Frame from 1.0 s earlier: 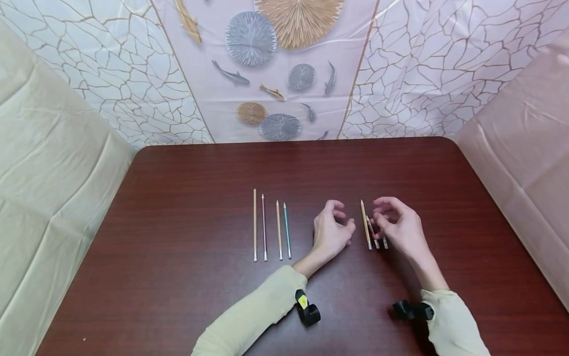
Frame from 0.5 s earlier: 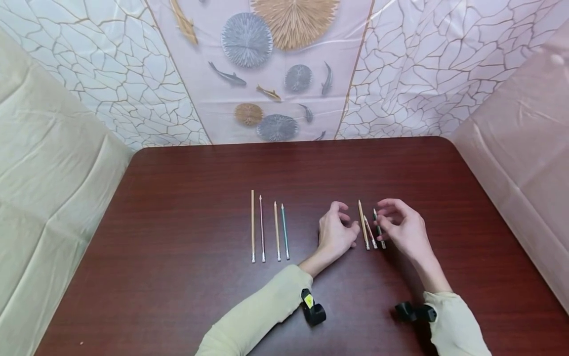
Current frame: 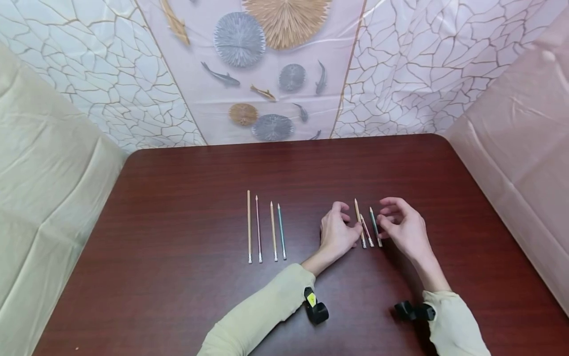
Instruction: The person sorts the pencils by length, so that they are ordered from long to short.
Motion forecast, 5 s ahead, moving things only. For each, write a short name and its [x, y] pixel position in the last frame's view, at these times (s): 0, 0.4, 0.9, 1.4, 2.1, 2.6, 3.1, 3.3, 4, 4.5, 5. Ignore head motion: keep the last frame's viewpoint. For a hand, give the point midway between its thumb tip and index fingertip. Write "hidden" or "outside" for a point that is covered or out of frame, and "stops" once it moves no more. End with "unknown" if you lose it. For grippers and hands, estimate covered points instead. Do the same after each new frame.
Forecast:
right hand: [383, 210] [385, 213] [386, 217] [385, 217] [383, 217] [380, 217] [379, 221] [379, 222] [380, 221] [382, 219] [377, 217]

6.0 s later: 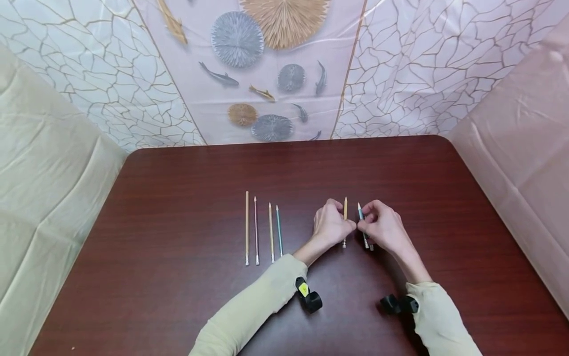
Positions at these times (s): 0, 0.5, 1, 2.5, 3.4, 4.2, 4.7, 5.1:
medium-length yellow pencil: [345, 222] [336, 220] [328, 221] [300, 225] [289, 228] stops
short teal pencil: [363, 225] [358, 225] [348, 225] [328, 227] [325, 228] [323, 229] [319, 231] [315, 232]
left hand: [352, 215] [346, 214] [336, 214] [307, 218] [294, 222] [293, 224] stops
right hand: [367, 218] [361, 219] [352, 217] [333, 219] [330, 220] [329, 221] [325, 224] [320, 224]

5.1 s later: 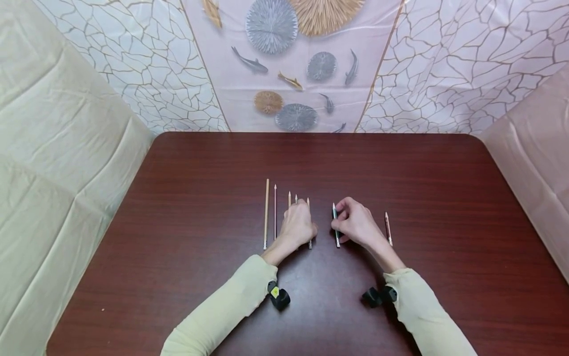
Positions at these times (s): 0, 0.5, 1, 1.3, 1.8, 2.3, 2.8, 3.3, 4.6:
short teal pencil: [336, 224] [331, 225] [325, 226] stops
left hand: [314, 218] [313, 219] [314, 219] [314, 219] [314, 219] [313, 219] [314, 219] [314, 218] [262, 208]
right hand: [341, 218] [337, 218] [331, 219] [329, 219] [327, 219] [327, 221] [327, 220] [329, 220] [384, 213]

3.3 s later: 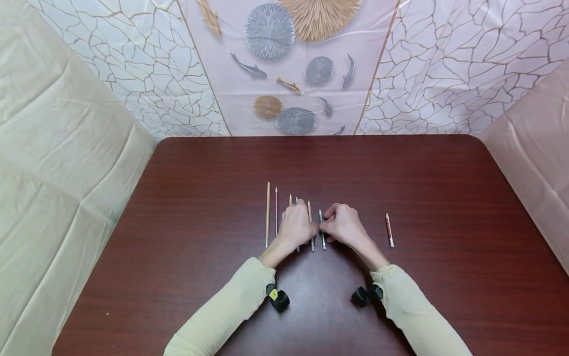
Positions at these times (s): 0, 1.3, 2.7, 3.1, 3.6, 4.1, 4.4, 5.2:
short red and white pencil: [389, 230] [389, 230] [389, 230] [389, 230] [388, 229] [387, 229] [386, 229] [370, 226]
left hand: [314, 219] [263, 210] [253, 214] [253, 213] [254, 215] [255, 219] stops
right hand: [329, 221] [383, 213] [394, 222] [394, 221] [392, 222] [390, 223] [389, 224] [376, 221]

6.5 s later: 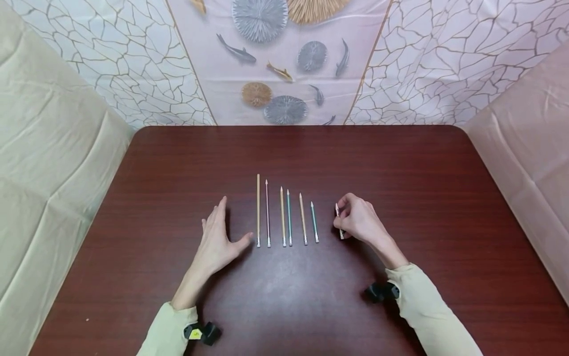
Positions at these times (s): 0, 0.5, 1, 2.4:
short red and white pencil: [340, 221] [332, 222] [329, 224] [325, 223]
right hand: [344, 215] [338, 217] [333, 218] [331, 218]

